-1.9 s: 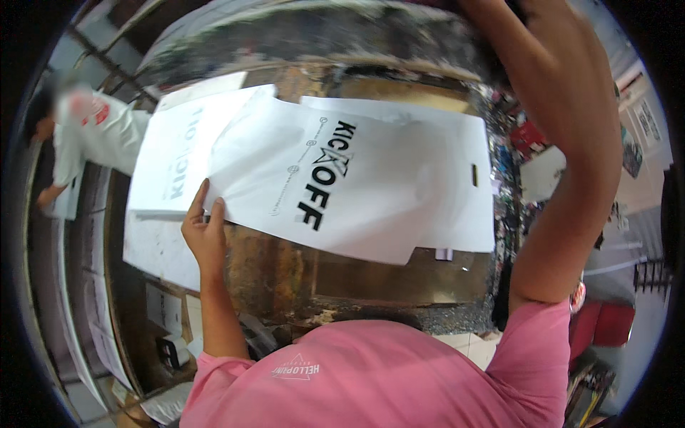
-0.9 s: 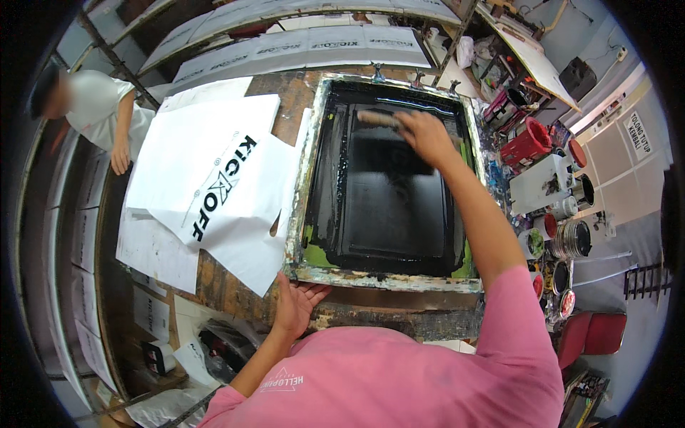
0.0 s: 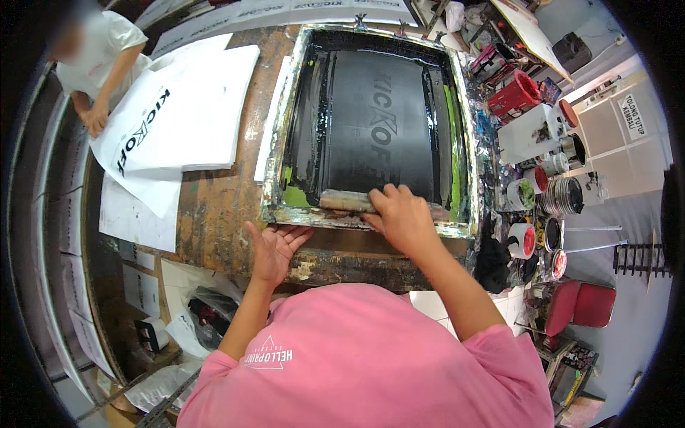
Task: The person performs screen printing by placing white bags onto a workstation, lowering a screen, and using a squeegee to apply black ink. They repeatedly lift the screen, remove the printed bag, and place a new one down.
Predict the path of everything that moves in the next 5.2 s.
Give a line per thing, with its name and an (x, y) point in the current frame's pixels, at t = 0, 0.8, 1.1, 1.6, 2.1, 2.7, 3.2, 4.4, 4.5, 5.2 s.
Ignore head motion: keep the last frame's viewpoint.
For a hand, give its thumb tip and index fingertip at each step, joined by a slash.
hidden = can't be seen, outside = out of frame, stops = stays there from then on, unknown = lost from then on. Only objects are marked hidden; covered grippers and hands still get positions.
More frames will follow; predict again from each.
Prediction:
ink-stained screen printing frame: (372, 126) (340, 23) outside outside outside outside (354, 52) (383, 126) (385, 127) (442, 66)
wooden squeegee: (383, 205) outside outside outside outside outside (412, 31) (376, 121) (376, 140) (464, 28)
white KICKOFF bag: (356, 117) (356, 117) (365, 92) (359, 116) (360, 121) (244, 166) (166, 166) hidden hidden hidden
left hand: (243, 222)/(290, 212) (332, 206)/(292, 164) (338, 136)/(306, 109) (341, 184)/(294, 151) (344, 106)/(325, 103) (142, 155)/(141, 141) (206, 168)/(230, 111) (242, 231)/(286, 218) (242, 231)/(286, 218) (319, 199)/(284, 164)
right hand: (368, 212)/(380, 197) outside outside outside outside outside (427, 44)/outside (364, 127)/(373, 120) (365, 146)/(373, 138) (420, 18)/(455, 27)

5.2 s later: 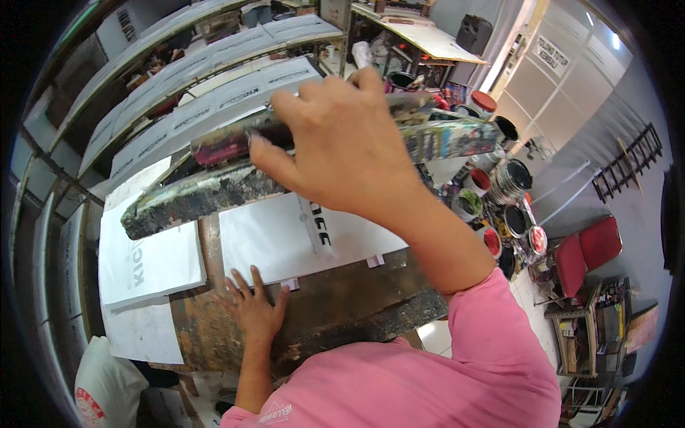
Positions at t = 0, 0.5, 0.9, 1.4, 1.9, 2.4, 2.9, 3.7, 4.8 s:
ink-stained screen printing frame: (294, 171) (255, 119) (215, 153) (268, 198) (306, 209) (303, 213) (300, 220) (209, 141) (265, 210)
wooden squeegee: (300, 126) (275, 68) (256, 92) (279, 168) (297, 140) (314, 216) (337, 273) hidden (299, 229)
white KICKOFF bag: (305, 230) (300, 204) (228, 262) (156, 285) (156, 285) (156, 285) (156, 285) (156, 285) hidden
white KICKOFF bag: hidden (271, 218) (271, 218) (271, 218) hidden hidden hidden (297, 214) (160, 289)
left hand: (284, 289)/(246, 269) (228, 237)/(212, 222) (161, 315)/(142, 301) (191, 321)/(206, 247) (240, 322)/(274, 306) (241, 322)/(274, 306) (245, 311)/(276, 297) (286, 263)/(253, 243) (184, 326)/(225, 274)
right hand: (258, 146)/(297, 126) (248, 86)/(286, 65) (265, 95)/(287, 71) (285, 185)/(300, 141) (292, 146)/(285, 136) (309, 228)/(303, 212) (328, 285)/(331, 263) (242, 67)/(285, 87) (297, 241)/(305, 213)

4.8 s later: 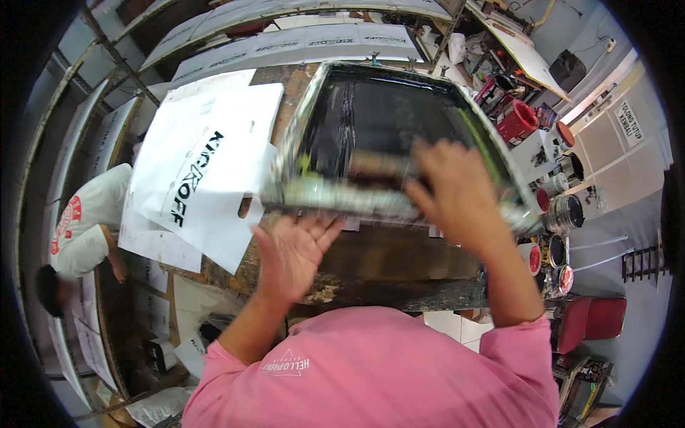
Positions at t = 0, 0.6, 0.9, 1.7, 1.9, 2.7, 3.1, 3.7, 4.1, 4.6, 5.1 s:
ink-stained screen printing frame: (391, 139) (390, 166) (391, 164) (405, 107) (403, 64) (362, 51) (390, 114) (389, 160) (386, 165) (399, 161) (389, 123)
wooden squeegee: (412, 171) (400, 164) (403, 108) (442, 81) (438, 35) (439, 27) (426, 113) (404, 93) (402, 171) (410, 228) (433, 109)
white KICKOFF bag: hidden hidden hidden (397, 164) (397, 164) (272, 180) (213, 161) stops
left hand: (247, 224)/(307, 187) (280, 252)/(320, 249) (280, 254)/(321, 246) (348, 224)/(324, 185) (356, 227)/(322, 193) (174, 188)/(173, 177) (267, 234)/(302, 163) (285, 246)/(318, 246) (282, 243)/(318, 241) (288, 234)/(323, 232) (354, 231)/(319, 188)
right hand: (407, 181)/(423, 160) (387, 176)/(391, 160) (390, 113)/(398, 107) (437, 87)/(461, 76) (448, 29)/(467, 46) (456, 27)/(462, 29) (429, 130)/(450, 94) (393, 95)/(394, 86) (390, 180)/(393, 163) (394, 237)/(406, 224) (431, 119)/(458, 113)

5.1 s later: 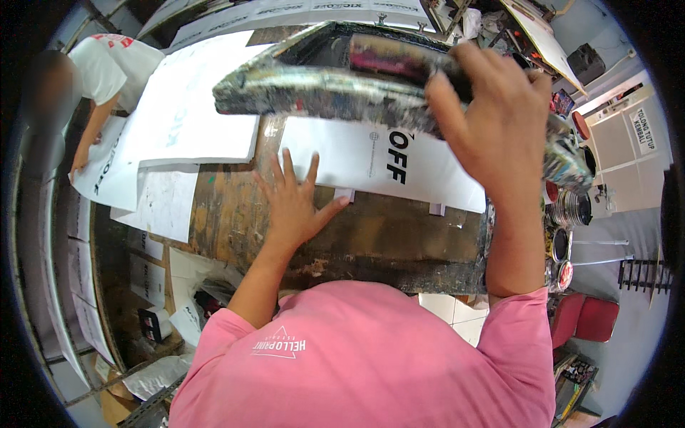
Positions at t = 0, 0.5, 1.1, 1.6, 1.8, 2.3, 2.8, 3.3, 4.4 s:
ink-stained screen printing frame: (380, 80) (369, 3) (361, 8) (377, 47) (384, 116) (389, 129) (389, 125) (413, 111) (366, 17)
wooden squeegee: (433, 66) (440, 28) outside (446, 39) (409, 176) (397, 148) (397, 106) (432, 160) outside
white KICKOFF bag: (380, 158) (380, 158) (342, 121) (192, 124) stops
white KICKOFF bag: hidden hidden (466, 136) (466, 136) hidden hidden hidden hidden (286, 131)
left hand: (344, 201)/(308, 155) (349, 197)/(313, 159) (240, 142)/(233, 122) (230, 142)/(210, 115) (241, 198)/(305, 179) (262, 222)/(310, 223) (266, 224)/(310, 214) (205, 208)/(283, 176) (195, 160)/(183, 140)
right hand: (430, 78)/(463, 74) outside/(475, 1) outside (460, 45)/(483, 7) (405, 189)/(413, 162) (385, 161)/(387, 142) (388, 110)/(399, 107) (419, 172)/(439, 145) outside

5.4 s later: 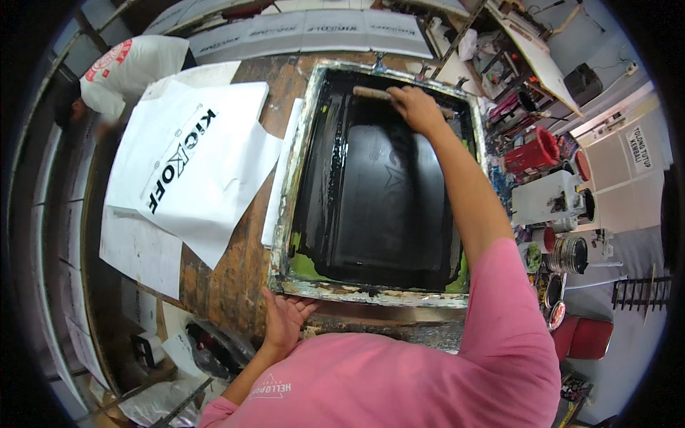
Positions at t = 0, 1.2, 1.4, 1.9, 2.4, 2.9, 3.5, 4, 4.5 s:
ink-stained screen printing frame: (380, 180) (393, 214) (370, 178) (357, 128) (353, 133) (350, 119) (373, 201) (380, 190) (379, 186)
wooden squeegee: (402, 102) (430, 238) (452, 159) (485, 75) (472, 85) (478, 96) (409, 268) (392, 195) (396, 189)
white KICKOFF bag: hidden hidden hidden (378, 202) (315, 196) (199, 181) (182, 194) stops
left hand: (259, 285)/(299, 276) (259, 330)/(289, 262) (330, 270)/(299, 228) (292, 213)/(264, 193) (204, 188)/(196, 161) (119, 176)/(114, 148) (221, 299)/(293, 267) (249, 292)/(293, 282) (251, 294)/(293, 278)
right hand: (393, 102)/(390, 92) (414, 252)/(444, 230) (472, 182)/(493, 141) (535, 103)/(541, 72) (505, 113)/(510, 86) (510, 121)/(526, 89) (403, 283)/(409, 255) (379, 206)/(383, 187) (389, 193)/(399, 183)

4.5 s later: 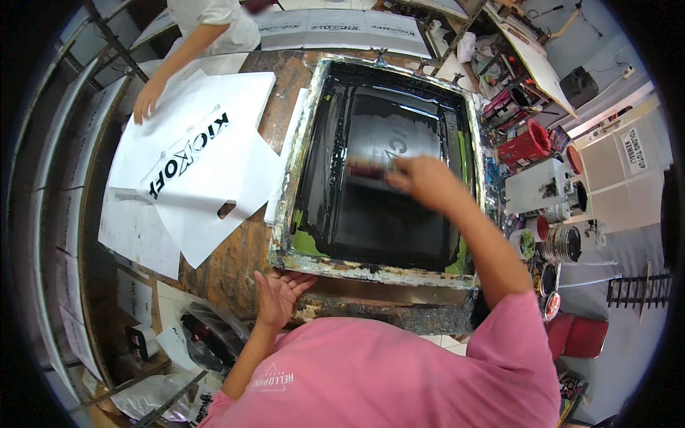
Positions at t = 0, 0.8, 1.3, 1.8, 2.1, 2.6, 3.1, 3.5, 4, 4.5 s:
ink-stained screen printing frame: (380, 171) (388, 128) (380, 47) (379, 59) (385, 152) (384, 170) (382, 177) (399, 172) (455, 186) (485, 118)
wooden squeegee: (396, 173) (471, 100) (479, 70) (486, 42) (444, 166) (406, 97) (395, 196) (391, 248) (435, 218) (483, 68)
white KICKOFF bag: (378, 182) (378, 182) (374, 163) (210, 166) (207, 156) (207, 156) (207, 156) (207, 156) (207, 156) hidden
white KICKOFF bag: hidden hidden (389, 232) (389, 232) (389, 232) (389, 232) (389, 232) (389, 232) (389, 232) (381, 188)
left hand: (252, 271)/(293, 258) (337, 251)/(302, 209) (284, 188)/(264, 164) (140, 156)/(124, 134) (259, 254)/(276, 183) (261, 259)/(302, 257) (258, 261)/(300, 257) (259, 252)/(290, 242) (296, 246)/(288, 210) (331, 215)/(305, 182)
right hand: (389, 176)/(399, 168) (487, 116)/(501, 89) (516, 33)/(519, 47) (504, 49)/(517, 33) (449, 188)/(463, 137) (395, 98)/(393, 86) (377, 206)/(384, 187) (365, 257)/(383, 243) (390, 226)/(426, 210) (459, 56)/(489, 69)

